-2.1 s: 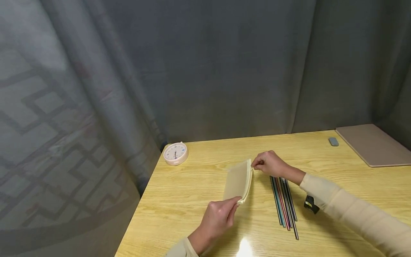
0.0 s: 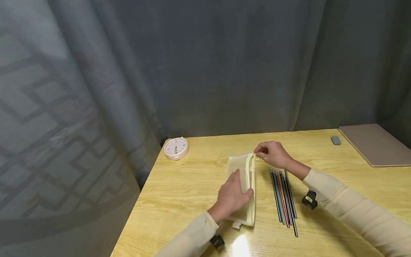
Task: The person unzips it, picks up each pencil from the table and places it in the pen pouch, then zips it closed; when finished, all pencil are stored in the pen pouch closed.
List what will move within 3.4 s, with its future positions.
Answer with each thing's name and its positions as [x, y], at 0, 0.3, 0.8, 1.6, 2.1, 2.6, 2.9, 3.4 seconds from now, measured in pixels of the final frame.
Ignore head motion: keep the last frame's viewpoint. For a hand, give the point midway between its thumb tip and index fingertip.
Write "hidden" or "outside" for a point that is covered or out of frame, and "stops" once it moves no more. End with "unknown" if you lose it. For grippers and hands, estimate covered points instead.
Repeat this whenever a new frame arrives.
cream mesh zipper pouch: [243, 187] [242, 185] [240, 186] [234, 178] [234, 181] stops
purple pencil: [291, 193] [291, 193] [291, 193] [291, 193] [291, 193] [301, 190] [300, 187] [294, 173]
left hand: [247, 180] [241, 180] [238, 179] [232, 171] stops
right hand: [259, 155] [259, 158] [259, 158] [283, 157] [290, 166] [291, 174] [294, 167] [281, 152]

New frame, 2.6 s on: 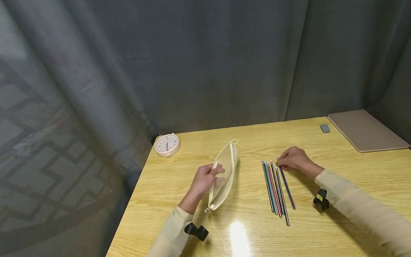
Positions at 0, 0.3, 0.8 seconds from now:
purple pencil: [286, 184] [284, 180] [271, 167]
right hand: [282, 165] [285, 159] [271, 145]

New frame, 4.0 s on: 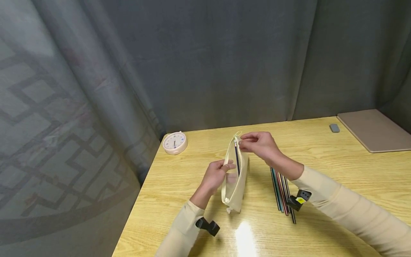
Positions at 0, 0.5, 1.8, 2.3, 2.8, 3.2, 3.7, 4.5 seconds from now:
black pencil: [288, 193] [288, 193] [288, 193] [288, 196] [297, 199] [301, 199] [289, 174] [258, 162]
right hand: [243, 142] [258, 134] [288, 166] [287, 175] [290, 176] [291, 173] [292, 150] [262, 135]

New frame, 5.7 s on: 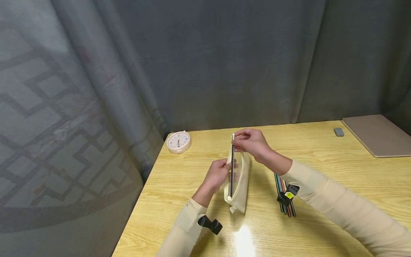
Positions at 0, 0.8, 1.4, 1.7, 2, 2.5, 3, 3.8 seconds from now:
blue pencil: [292, 204] [292, 204] [292, 204] [292, 204] [292, 204] [292, 204] [293, 185] [299, 188]
right hand: [236, 140] [237, 142] [262, 132] [276, 147] [286, 156] [286, 166] [288, 172] [290, 172]

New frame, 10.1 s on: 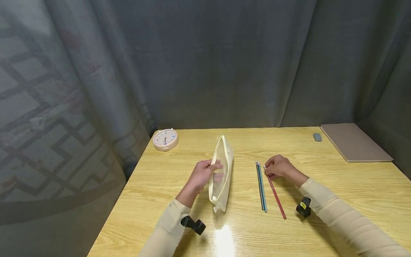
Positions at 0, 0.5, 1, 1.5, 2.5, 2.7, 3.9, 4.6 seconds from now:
red pencil: [275, 193] [271, 180] [265, 166] [253, 163] [231, 159] [229, 159] [227, 163] hidden
right hand: [269, 172] [271, 158] [267, 146] [254, 141] [237, 135] [235, 135] [230, 141] [249, 136]

